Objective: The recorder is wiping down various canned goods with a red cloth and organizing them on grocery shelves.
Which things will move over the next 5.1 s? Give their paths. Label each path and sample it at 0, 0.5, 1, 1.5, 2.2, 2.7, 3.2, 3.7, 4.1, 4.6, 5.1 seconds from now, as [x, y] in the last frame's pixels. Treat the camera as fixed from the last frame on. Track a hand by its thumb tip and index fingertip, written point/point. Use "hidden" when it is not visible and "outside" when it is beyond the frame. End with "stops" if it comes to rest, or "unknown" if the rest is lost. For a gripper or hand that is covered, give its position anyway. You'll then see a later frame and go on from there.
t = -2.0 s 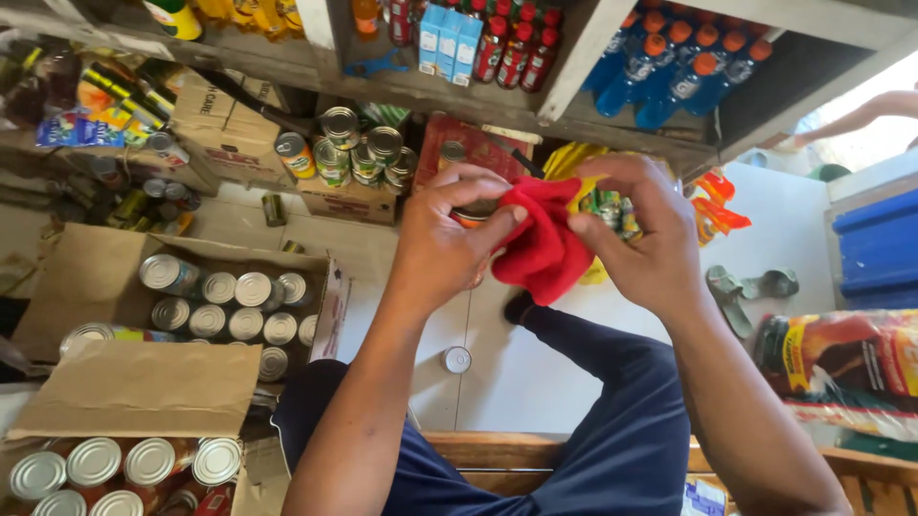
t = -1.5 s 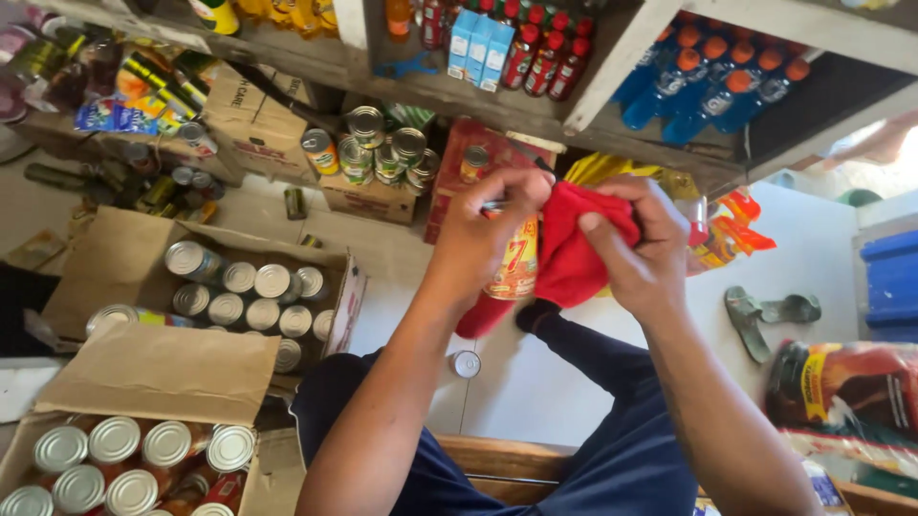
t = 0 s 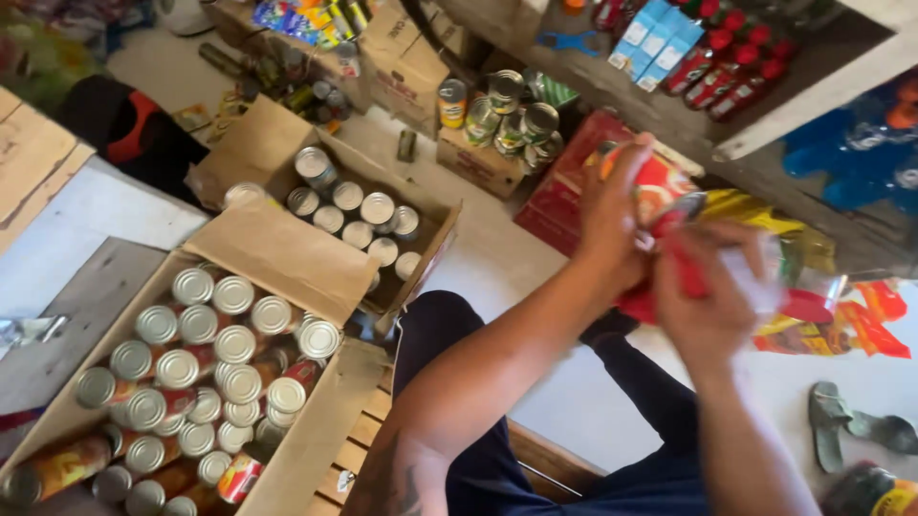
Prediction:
red and yellow labeled can: [648, 186] [684, 196] [678, 196] [680, 196] [671, 196] [682, 203] [691, 213] [723, 230] [730, 244] [658, 204] [647, 201]
red cloth: [671, 280] [696, 288] [682, 290] [681, 295] [673, 297] [649, 312] [652, 327] [641, 328] [645, 331] [681, 292] [663, 285]
left hand: [639, 145]/[633, 152] [665, 150]/[654, 158] [658, 149]/[644, 163] [664, 149]/[659, 164] [661, 151]/[642, 158] [684, 154]/[659, 151] [658, 163]/[688, 112] [748, 334]/[765, 138] [776, 315]/[776, 158] [651, 143]/[661, 164] [605, 134]/[653, 167]
right hand: [669, 252]/[670, 236] [715, 244]/[725, 244] [692, 256]/[701, 245] [690, 262]/[702, 251] [675, 267]/[687, 258] [655, 283]/[665, 273] [667, 285]/[679, 279] [677, 287]/[690, 269] [685, 275]/[696, 270] [677, 267]/[695, 252] [652, 255]/[664, 249]

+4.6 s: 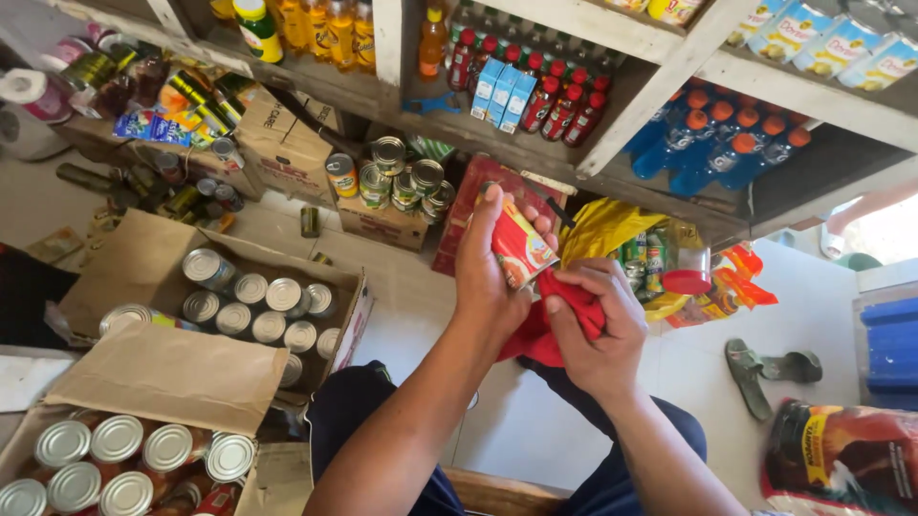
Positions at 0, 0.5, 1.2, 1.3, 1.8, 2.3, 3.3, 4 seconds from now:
red and yellow labeled can: [518, 238] [511, 235] [522, 236] [521, 236] [524, 241] [545, 228] [556, 254] [554, 253]
red cloth: [555, 315] [538, 314] [543, 312] [540, 315] [550, 322] [602, 315] [555, 320] [554, 317]
left hand: [492, 189]/[511, 201] [455, 186]/[508, 203] [479, 194]/[526, 218] [478, 193]/[524, 217] [476, 187]/[520, 208] [578, 254]/[555, 192] [562, 274]/[579, 233] [560, 276]/[580, 236]
right hand: [546, 293]/[556, 276] [522, 288]/[529, 281] [525, 284]/[530, 278] [519, 290]/[524, 285] [545, 283]/[552, 280] [627, 254]/[635, 249] [551, 287]/[551, 278] [550, 277]/[552, 271]

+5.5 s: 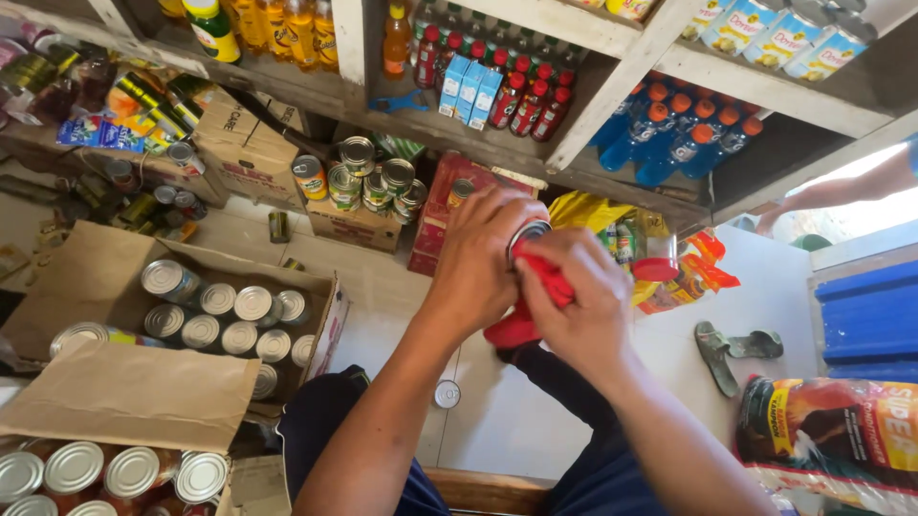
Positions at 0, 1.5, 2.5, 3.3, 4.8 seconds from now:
left hand: [531, 262]/[551, 218] [529, 255]/[547, 222] [518, 277]/[551, 235] [522, 277]/[547, 231] [522, 270]/[539, 223]
right hand: [520, 258]/[522, 247] [536, 249]/[539, 242] [548, 246]/[552, 246] [533, 248]/[537, 240] [533, 242]/[537, 237]

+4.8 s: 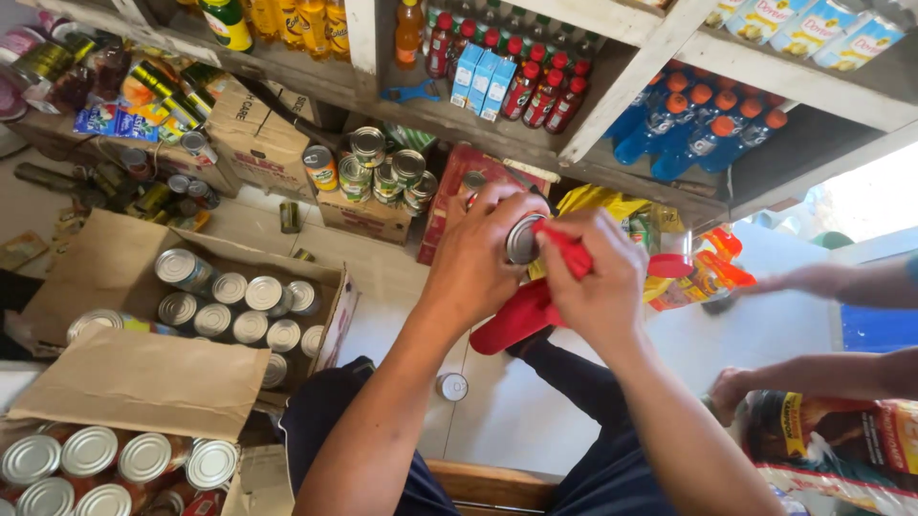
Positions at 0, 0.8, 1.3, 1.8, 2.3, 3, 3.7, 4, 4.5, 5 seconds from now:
red and yellow labeled can: [519, 235] [523, 237] [524, 230] [526, 239] [520, 229] [505, 221] [509, 223] [513, 225] [520, 227] [520, 229]
red cloth: [535, 297] [532, 295] [520, 298] [536, 296] [555, 301] [535, 311] [506, 322] [513, 316] [532, 317] [530, 321]
left hand: [529, 263]/[547, 215] [521, 268]/[546, 210] [510, 259]/[534, 209] [523, 275]/[546, 216] [564, 254]/[534, 199] [459, 175]/[498, 187] [466, 180]/[505, 203] [473, 184]/[518, 210] [479, 183]/[520, 208] [487, 179]/[518, 201]
right hand: [540, 234]/[545, 229] [538, 235]/[540, 229] [511, 271]/[509, 255] [541, 243]/[540, 234] [575, 234]/[581, 224] [534, 262]/[553, 240] [506, 285]/[507, 275] [505, 288]/[508, 276] [540, 268]/[549, 257] [536, 269]/[543, 266]

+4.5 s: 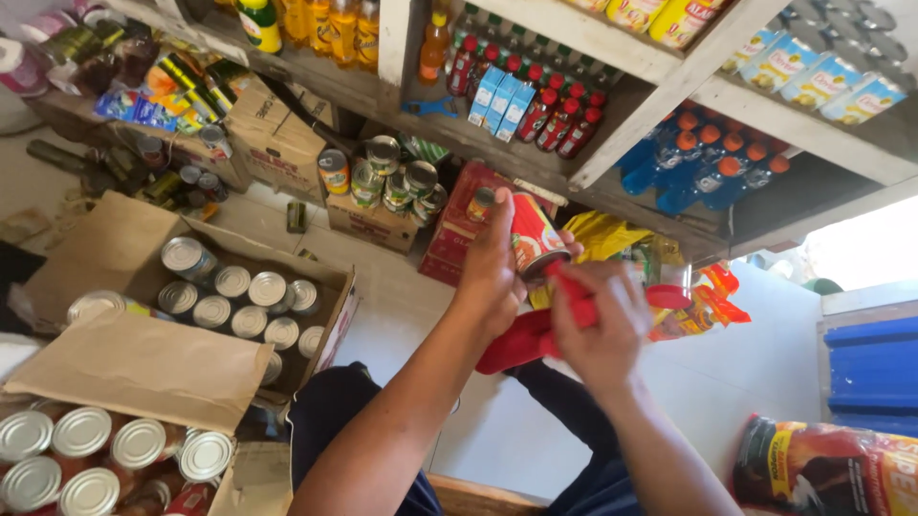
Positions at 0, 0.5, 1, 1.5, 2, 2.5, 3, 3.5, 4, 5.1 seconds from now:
red and yellow labeled can: [532, 236] [533, 238] [533, 245] [537, 261] [541, 264] [544, 264] [541, 260] [540, 258] [540, 260] [546, 267]
red cloth: [541, 324] [537, 327] [555, 342] [533, 331] [534, 346] [534, 337] [538, 337] [534, 334] [533, 334] [558, 327]
left hand: [497, 190]/[533, 218] [506, 187]/[532, 212] [507, 189]/[547, 186] [532, 201]/[558, 199] [545, 210]/[562, 200] [543, 211]/[565, 205] [531, 201]/[556, 200] [520, 198]/[562, 216] [517, 199]/[568, 222] [533, 204]/[579, 230]
right hand: [552, 276]/[561, 266] [547, 277]/[555, 274] [568, 288]/[577, 282] [533, 302]/[535, 292] [532, 315]/[529, 304] [532, 308]/[533, 299] [542, 304]/[541, 293] [534, 306]/[535, 297] [543, 299]/[545, 288] [631, 265]/[607, 264]

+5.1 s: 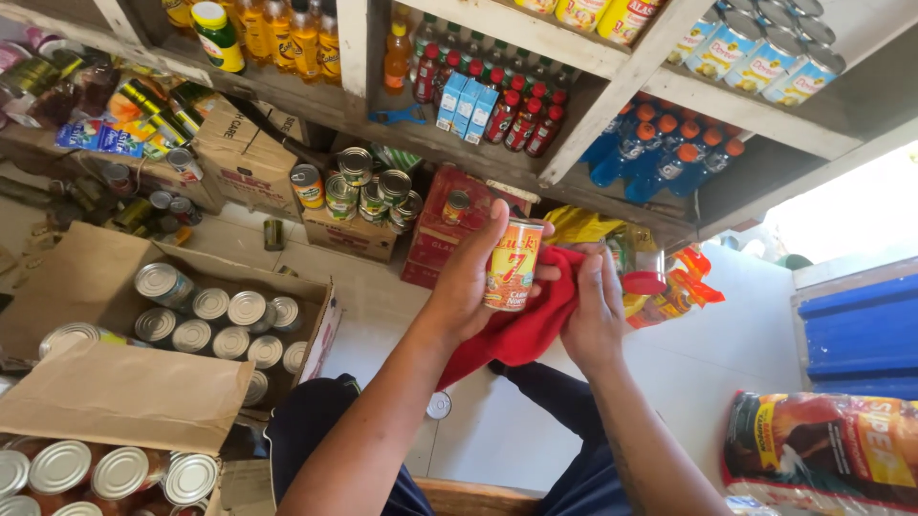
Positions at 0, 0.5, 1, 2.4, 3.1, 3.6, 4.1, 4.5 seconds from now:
red and yellow labeled can: [514, 264] [510, 276] [515, 343] [533, 329] [537, 328] stops
red cloth: [531, 321] [534, 331] [543, 374] [532, 382] [553, 366] [542, 372] [547, 376] [531, 395]
left hand: [495, 203]/[544, 226] [492, 223]/[529, 251] [516, 298]/[529, 313] [531, 299]/[537, 298] [538, 290]/[553, 295] [524, 281]/[543, 301] [526, 283]/[544, 307] [527, 280]/[554, 302]
right hand: [594, 256]/[572, 257] [541, 329]/[544, 306] [551, 366]/[575, 336] [528, 382]/[517, 348] [560, 335]/[567, 311] [551, 346]/[560, 323] [561, 350]/[569, 332] [537, 388]/[542, 359]

